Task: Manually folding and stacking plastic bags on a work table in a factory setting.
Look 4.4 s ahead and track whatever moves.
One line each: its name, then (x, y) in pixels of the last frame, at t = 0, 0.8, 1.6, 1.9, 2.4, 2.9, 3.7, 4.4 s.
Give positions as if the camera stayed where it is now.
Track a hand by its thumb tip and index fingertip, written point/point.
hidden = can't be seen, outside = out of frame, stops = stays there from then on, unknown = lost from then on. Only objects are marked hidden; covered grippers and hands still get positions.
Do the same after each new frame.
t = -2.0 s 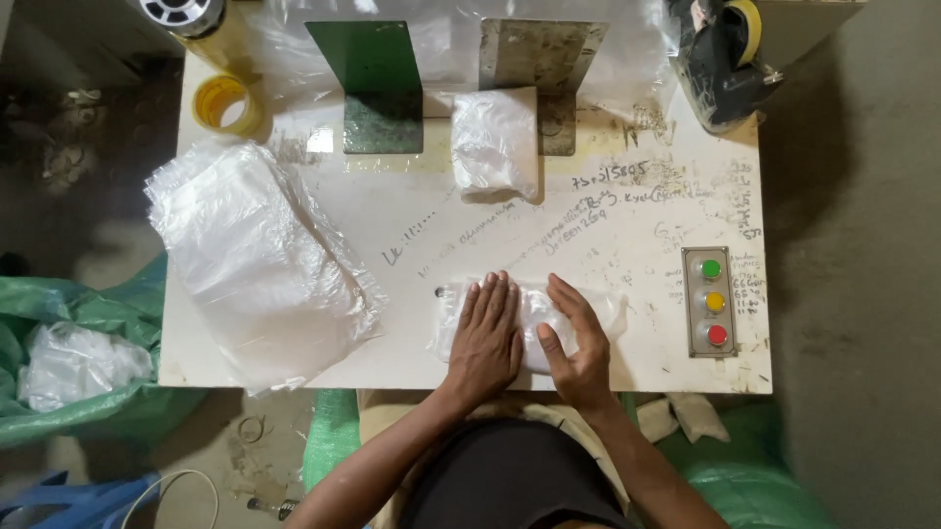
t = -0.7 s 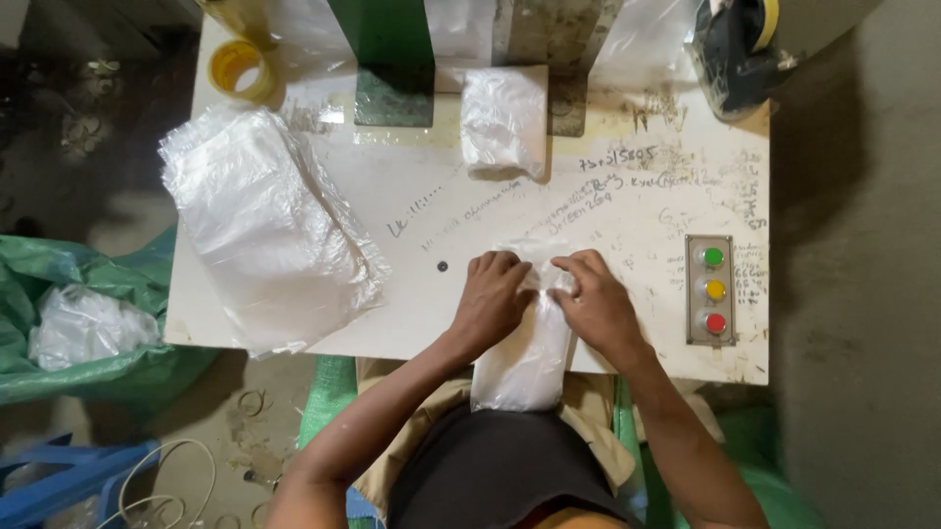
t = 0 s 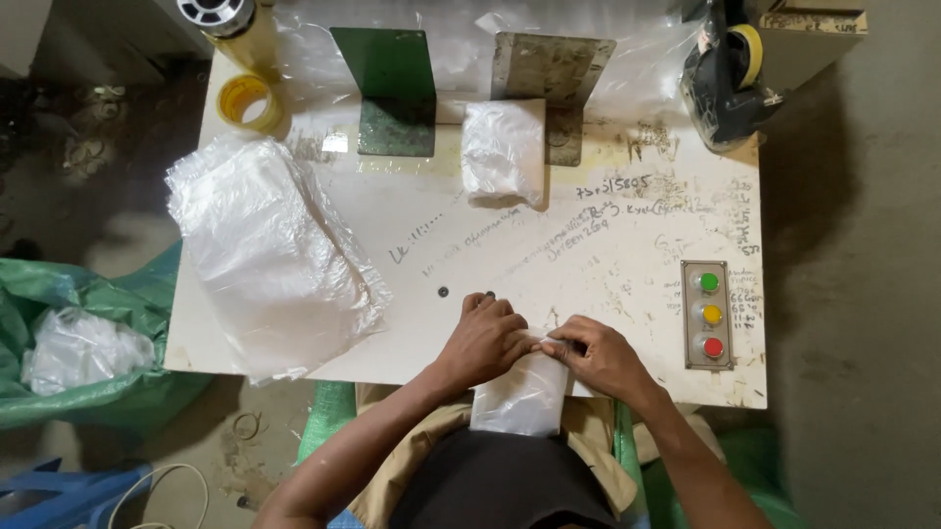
folded packet of clear plastic bags: (522, 382) (518, 382) (523, 383) (519, 380) (489, 295) (484, 286) (483, 258) (407, 152)
left hand: (539, 350)/(521, 332) (531, 350)/(526, 326) (543, 371)/(532, 354) (525, 344)/(517, 339) (513, 316)/(510, 304) (518, 300)/(515, 292) (447, 283)/(431, 253) (251, 1)/(315, 75)
right hand: (541, 350)/(548, 343) (541, 359)/(544, 332) (537, 365)/(537, 361) (565, 340)/(560, 336) (790, 58)/(757, 93) (705, 197)/(696, 198) (472, 232)/(503, 184) (677, 27)/(666, 70)

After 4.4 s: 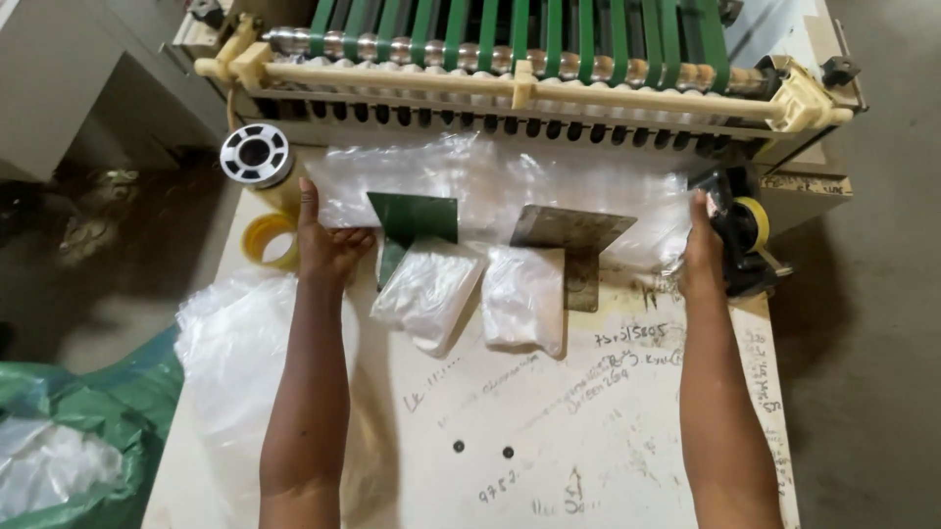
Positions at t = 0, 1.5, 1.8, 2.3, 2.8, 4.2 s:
stack of clear plastic bags: (397, 179) (538, 491) (599, 475) (527, 468) (530, 501) outside
stack of clear plastic bags: (610, 198) (675, 399) stops
left hand: (299, 175)/(345, 220) (545, 467)/(489, 442) (539, 500)/(539, 479) (495, 476)/(492, 470) (510, 502)/(498, 470) (484, 488)/(521, 478)
right hand: (693, 201)/(680, 227) (575, 447)/(562, 438) (627, 466)/(620, 450) outside/(584, 471) (532, 513)/(530, 484) outside

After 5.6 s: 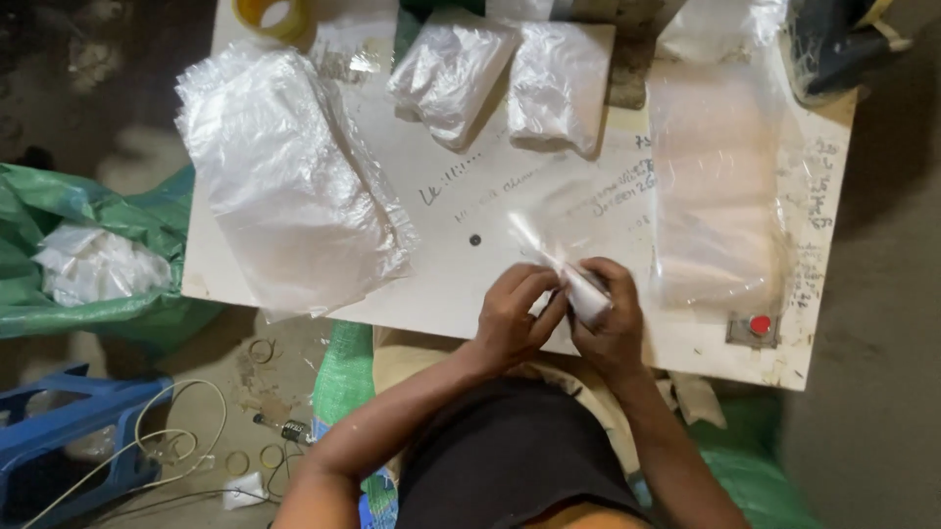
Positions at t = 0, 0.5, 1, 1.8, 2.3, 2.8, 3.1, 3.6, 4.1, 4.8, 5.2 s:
stack of clear plastic bags: (573, 279) (537, 271) (533, 277) (542, 266) (529, 259) (529, 259) (529, 259) (529, 259) (529, 259) (529, 259) hidden
stack of clear plastic bags: (715, 184) (715, 184) (715, 184) (715, 184) (699, 199) (643, 382) (574, 366) (555, 423) (528, 399) (520, 268) (541, 277)
left hand: (567, 293)/(565, 290) (598, 398)/(623, 396) (537, 290)/(531, 233) (510, 266)/(506, 222) (491, 268)/(495, 247) (607, 349)/(610, 319) (540, 372)/(545, 377) (515, 329)/(516, 333) (551, 352)/(572, 362) (484, 285)/(472, 253) (545, 282)/(543, 236)
right hand: (574, 292)/(575, 276) (572, 276)/(561, 261) (598, 268)/(584, 246) (584, 258)/(591, 212) (695, 186)/(749, 157) (642, 377)/(652, 362) (633, 379)/(638, 329) (574, 419)/(518, 387) (587, 453)/(551, 360) (547, 318)/(569, 275) (503, 266)/(507, 232)

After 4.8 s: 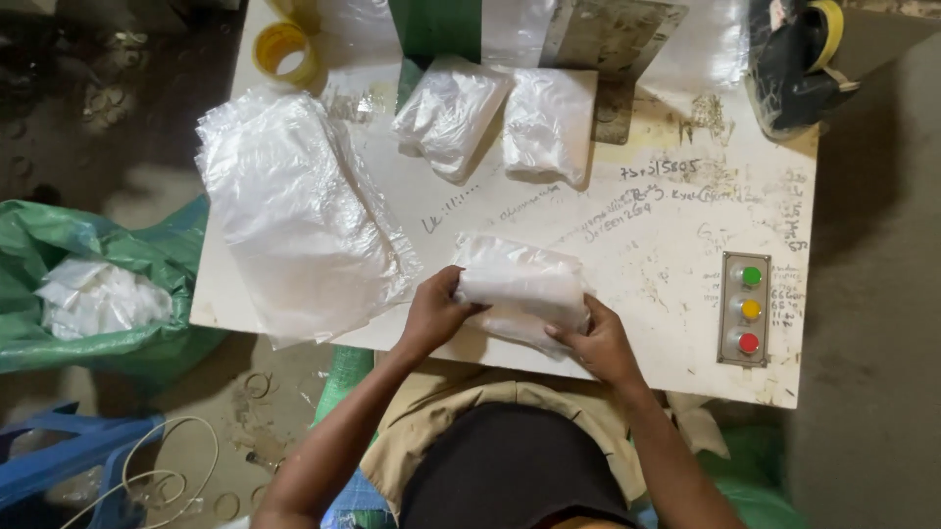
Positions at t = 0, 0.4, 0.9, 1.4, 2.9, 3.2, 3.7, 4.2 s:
stack of clear plastic bags: (520, 291) (541, 297) (533, 296) (534, 297) (613, 340) (610, 329) (597, 334) (597, 326)
single clear plastic bag: hidden hidden hidden hidden (623, 283) (602, 284) (585, 281) (604, 277)
left hand: (486, 308)/(474, 278) (544, 303)/(541, 260) (539, 297)/(510, 243) (536, 296)/(485, 238) (490, 268)/(527, 280) (506, 313)/(491, 290) (487, 305)/(479, 312) (503, 294)/(495, 299)
right hand: (547, 339)/(566, 298) (504, 287)/(508, 256) (575, 302)/(629, 263) (536, 302)/(533, 287) (630, 387)/(624, 343) (637, 369)/(620, 335) (599, 371)/(596, 327) (590, 361)/(592, 318)

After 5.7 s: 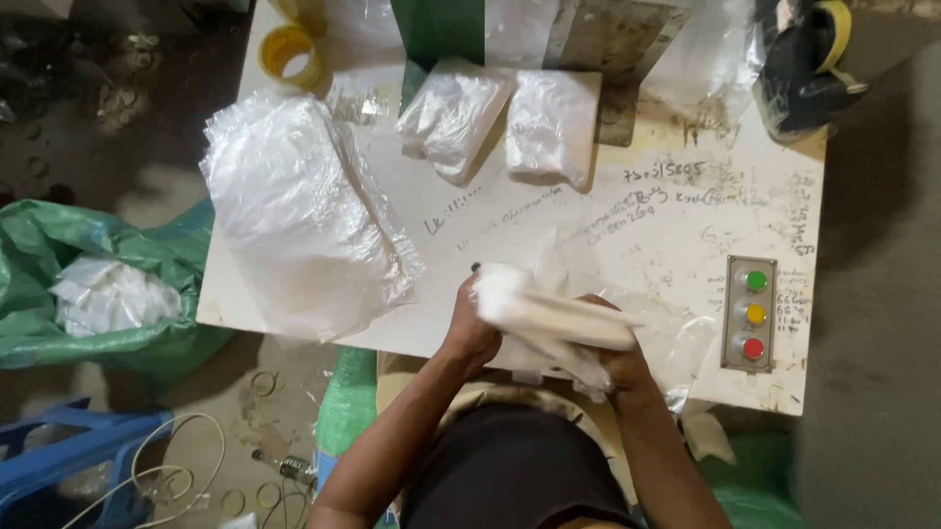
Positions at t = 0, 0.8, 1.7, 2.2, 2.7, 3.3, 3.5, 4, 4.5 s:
stack of clear plastic bags: (551, 320) (580, 274) (561, 279) (559, 297) (555, 361) (549, 363) (541, 346) (492, 282) (467, 269)
left hand: (525, 305)/(512, 284) (554, 300)/(551, 300) (558, 338)/(544, 295) (529, 324)/(522, 299) (571, 304)/(567, 300) (563, 345)/(550, 332) (551, 323)/(539, 323) (493, 296)/(483, 287) (469, 283)/(459, 275)
right hand: (601, 329)/(598, 293) (573, 299)/(583, 267) (624, 260)/(630, 253) (551, 291)/(552, 261) (581, 310)/(573, 296) (579, 342)/(589, 350) (668, 274)/(656, 262) (870, 57)/(857, 79) (822, 129)/(826, 145)

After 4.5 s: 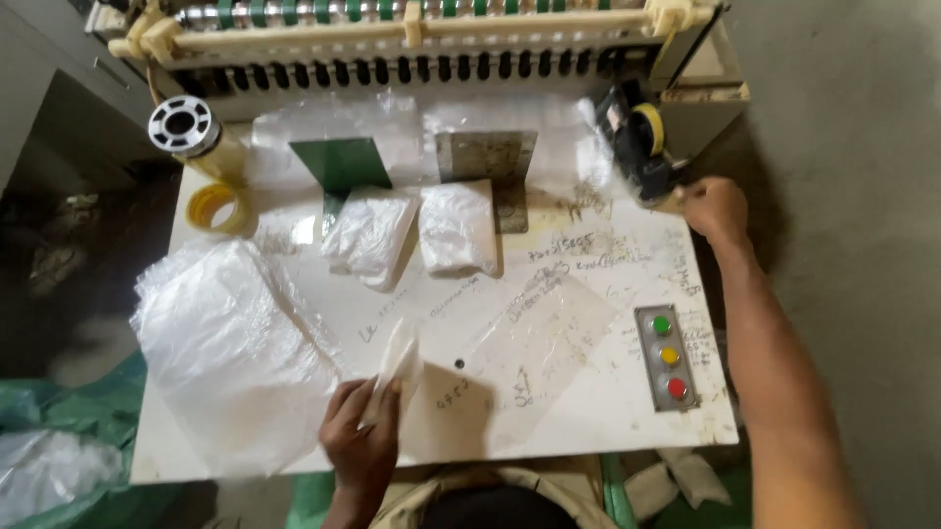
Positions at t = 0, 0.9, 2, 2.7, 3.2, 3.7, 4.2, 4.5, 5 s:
stack of clear plastic bags: (394, 367) (482, 241) (512, 243) stops
stack of clear plastic bags: (335, 132) (335, 132) (178, 160) (467, 387) (481, 385) (446, 378) (442, 361) (444, 381) (432, 370)
stack of clear plastic bags: (515, 125) (515, 125) (612, 229) (620, 266) stops
left hand: (395, 381)/(385, 375) (409, 316)/(361, 270) (211, 177)/(166, 180) (425, 333)/(421, 342) (437, 371)/(439, 369) (433, 392)/(434, 388) (403, 345)/(391, 327) (429, 379)/(425, 361) (433, 371)/(430, 333)
right hand: (671, 186)/(679, 198) (515, 242)/(524, 223) (621, 268)/(622, 238) (492, 350)/(486, 348) (491, 356)/(490, 347) (474, 401)/(466, 381) (462, 398)/(452, 358) (444, 411)/(448, 379) (441, 362)/(462, 364)

